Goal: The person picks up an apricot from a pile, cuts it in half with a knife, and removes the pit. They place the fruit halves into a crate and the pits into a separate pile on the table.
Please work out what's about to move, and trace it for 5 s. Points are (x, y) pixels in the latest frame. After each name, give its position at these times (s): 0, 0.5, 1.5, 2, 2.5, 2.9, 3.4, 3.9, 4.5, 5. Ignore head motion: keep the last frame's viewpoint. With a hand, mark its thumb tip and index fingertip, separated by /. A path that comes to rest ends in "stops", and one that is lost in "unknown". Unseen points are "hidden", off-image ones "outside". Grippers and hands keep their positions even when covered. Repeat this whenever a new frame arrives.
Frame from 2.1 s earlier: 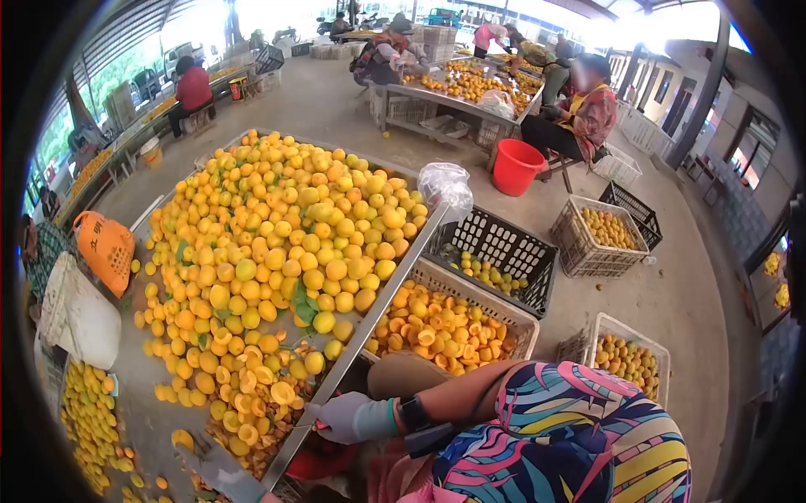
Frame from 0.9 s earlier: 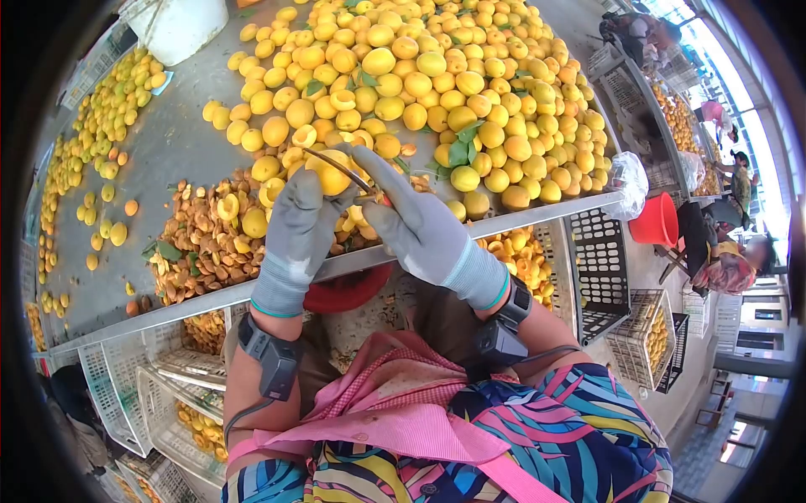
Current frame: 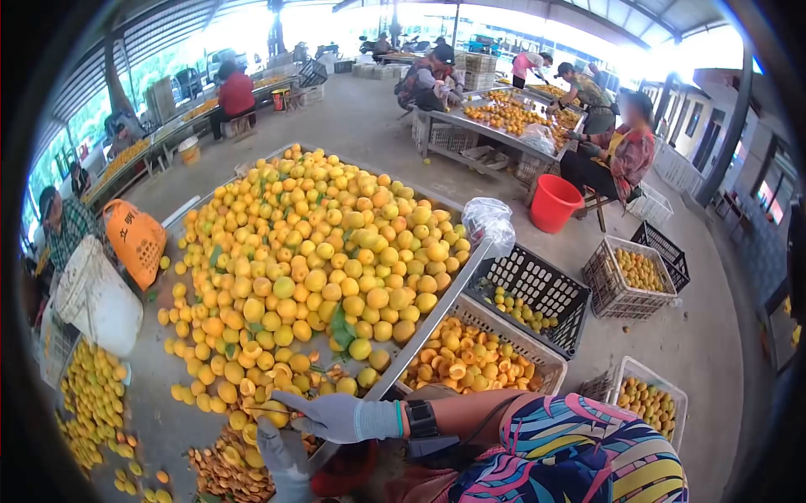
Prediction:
curved knife with red handle: (296, 414) (290, 416) (285, 411) (288, 418) (288, 419) (289, 421) (292, 428) (304, 436) (299, 430) (297, 395)
yellow-orange apricot: (273, 414) (268, 409) (265, 409) (265, 418) (266, 417) (267, 419) (270, 426) (282, 439) (280, 432) (278, 430)
left hand: (257, 419)/(271, 395) (258, 410)/(272, 391) (264, 415)/(262, 405) (268, 419)/(261, 405) (274, 422)/(262, 410) (275, 421)/(255, 406) (283, 424)/(274, 421) (296, 437)/(280, 430) (291, 430)/(280, 422) (295, 434)/(284, 413)
right hand: (295, 422)/(277, 387) (294, 422)/(277, 388) (288, 425)/(274, 393) (295, 432)/(272, 397) (297, 434)/(274, 396) (296, 434)/(272, 395) (298, 440)/(272, 401) (312, 446)/(282, 414) (305, 441)/(279, 408) (296, 406)/(294, 391)

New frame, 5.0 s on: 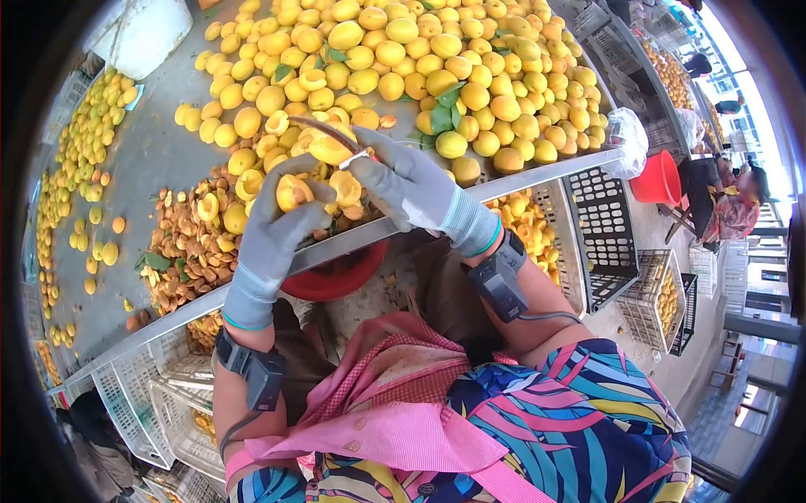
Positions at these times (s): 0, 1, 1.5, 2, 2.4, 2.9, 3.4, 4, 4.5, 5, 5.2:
curved knife with red handle: (358, 153) (340, 182) (272, 283) (209, 430) (189, 423) (203, 393) (339, 290) (437, 254) (543, 262) (469, 245) (408, 182)
yellow-orange apricot: (297, 192) (274, 180) (202, 299) (184, 423) (184, 467) (183, 452) (211, 364) (274, 230) (364, 297) (352, 288) (338, 251)
left hand: (321, 209)/(321, 170) (285, 180)/(270, 157) (208, 302)/(180, 293) (188, 425)/(167, 429) (184, 469)/(172, 479) (183, 452)/(168, 457) (201, 372)/(203, 351) (261, 220)/(284, 213) (386, 310)/(379, 275) (386, 301)/(374, 260) (379, 254)/(366, 229)
right hand: (354, 167)/(352, 148) (340, 192)/(333, 161) (269, 306)/(264, 257) (214, 450)/(195, 405) (192, 442)/(187, 409) (209, 409)/(208, 380) (338, 301)/(335, 307) (438, 261)/(423, 268) (518, 259)/(495, 260) (364, 262)/(390, 263) (305, 208)/(337, 197)

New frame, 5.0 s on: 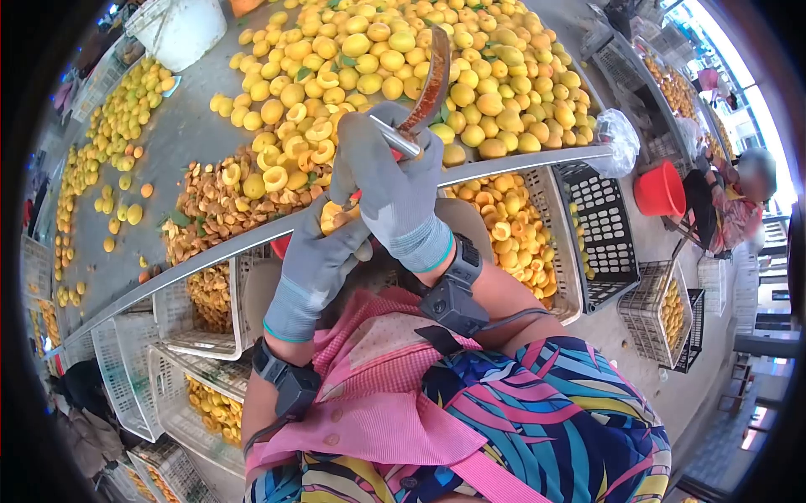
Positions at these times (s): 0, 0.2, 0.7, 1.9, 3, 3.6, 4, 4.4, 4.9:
curved knife with red handle: (401, 136) (368, 108) (305, 97) (364, 58) (422, 82) (464, 91) (481, 86) (406, 145) (337, 235)
yellow-orange apricot: (336, 216) (332, 198) hidden (340, 151) (346, 163) stops
green leaf sprig: (436, 106) (436, 106) (436, 106) (436, 106) hidden (451, 114) (448, 109) (384, 179) hidden
left hand: (358, 214)/(355, 192) (360, 192)/(355, 179) (343, 172)/(343, 163) (324, 120)/(354, 141) (322, 135)/(317, 134) (301, 168)/(298, 150) (287, 181)/(283, 164) (259, 185)/(256, 170) (223, 194)/(222, 181)
right hand: (330, 136)/(350, 150) (303, 117)/(325, 119) (269, 113)/(280, 115) (342, 56)/(341, 76) (412, 89)/(427, 79) (455, 104)/(463, 102) (457, 101)/(461, 99) (392, 166)/(394, 162) (342, 252)/(339, 235)

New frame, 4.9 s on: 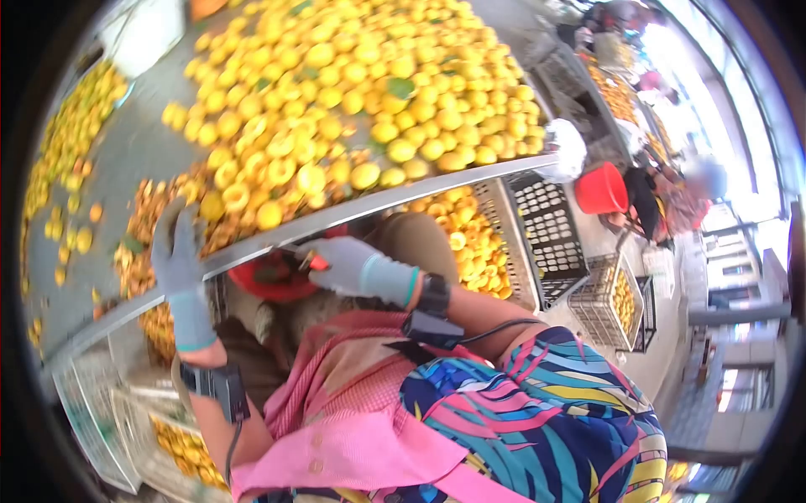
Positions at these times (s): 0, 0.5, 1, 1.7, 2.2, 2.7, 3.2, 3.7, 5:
curved knife with red handle: (306, 257) (427, 97) (428, 86) (357, 165) (394, 175) (477, 117) (435, 105) (360, 122) (286, 200)
greenish-yellow apricot: hidden hidden hidden hidden hidden hidden hidden (324, 137) (235, 174)
green leaf: (401, 88) (401, 88) (408, 87) (319, 186) hidden hidden hidden hidden hidden
left hand: (183, 215)/(180, 201) (211, 194)/(208, 183) (246, 164)/(244, 152) (298, 179)/(312, 162) (299, 272)/(300, 252) (339, 233)/(335, 219) (347, 150)/(351, 147) (322, 141)/(318, 131) (206, 171)/(248, 156)
right hand: (314, 274)/(307, 257) (409, 112)/(415, 96) (412, 94)/(412, 91) (349, 190)/(342, 198) (396, 198)/(382, 200) (466, 126)/(466, 127) (423, 116)/(429, 117) (342, 132)/(334, 134) (279, 216)/(285, 194)

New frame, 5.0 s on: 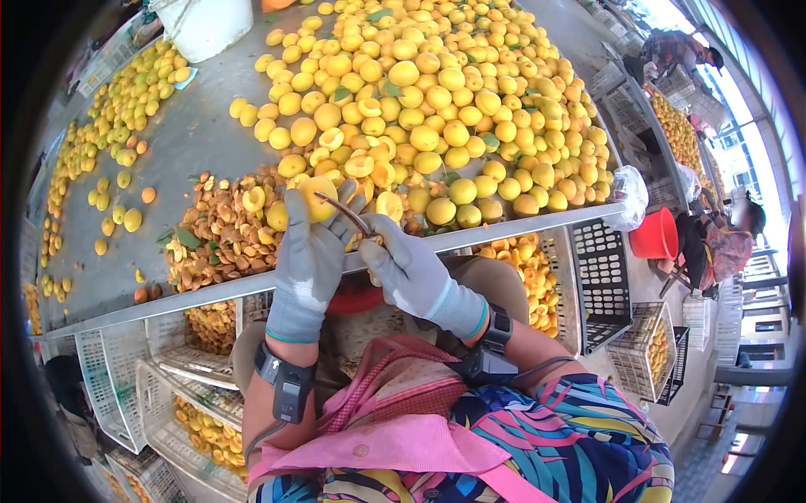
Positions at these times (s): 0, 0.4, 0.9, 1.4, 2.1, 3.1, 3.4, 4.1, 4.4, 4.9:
curved knife with red handle: (369, 235) (364, 247) (369, 287) (400, 250) (396, 229) (361, 214) (348, 210) (385, 217) (378, 230) (373, 224)
greenish-yellow apricot: (316, 199) (296, 237) (236, 284) (263, 266) (355, 214) (338, 217) (324, 216) (321, 205) (335, 205) (345, 211)
left hand: (286, 194)/(329, 179) (257, 240)/(314, 211) (205, 288)/(235, 267) (232, 271)/(267, 250) (320, 210)/(375, 197) (309, 225)/(345, 196) (301, 218)/(329, 199) (289, 210)/(334, 180) (300, 211)/(346, 182) (332, 212)/(349, 184)
right hand: (362, 253)/(367, 226) (353, 265)/(363, 238) (373, 301)/(386, 286) (393, 272)/(393, 260) (390, 248)/(391, 199) (354, 230)/(357, 168) (337, 226)/(337, 165) (388, 222)/(368, 180) (371, 248)/(375, 183) (373, 244)/(377, 175)

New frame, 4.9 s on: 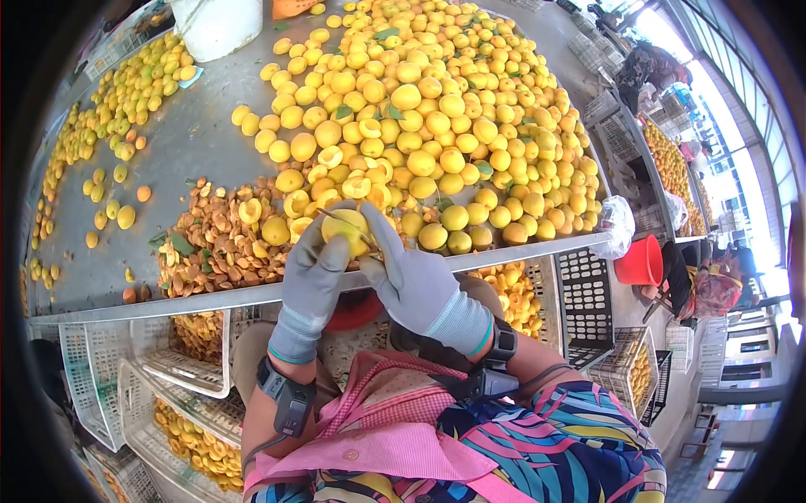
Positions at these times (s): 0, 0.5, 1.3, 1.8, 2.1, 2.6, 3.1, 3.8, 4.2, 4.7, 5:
curved knife with red handle: (371, 249) (391, 243) (390, 229) (382, 230) (381, 232) (376, 235) (363, 244) (414, 215) (411, 210) (458, 168) (439, 178)
greenish-yellow apricot: (345, 234) (362, 227) (360, 218) (353, 218) (353, 214) (348, 217) (339, 228) (374, 215) (370, 214) (375, 231) (371, 237)
left hand: (333, 236)/(350, 207) (365, 234)/(367, 208) (358, 227)/(357, 204) (347, 225)/(358, 203) (365, 232)/(352, 198) (366, 229)/(344, 193) (356, 229)/(340, 205) (371, 225)/(343, 175) (381, 219)/(372, 194) (396, 240)/(386, 217) (396, 238)/(377, 221)
right hand: (370, 268)/(378, 201) (383, 262)/(394, 199) (381, 248)/(390, 187) (377, 250)/(382, 187) (371, 251)/(378, 190) (368, 253)/(376, 190) (357, 264)/(366, 206) (409, 215)/(393, 220) (410, 207)/(399, 219) (439, 154)/(426, 136) (412, 172)/(404, 153)

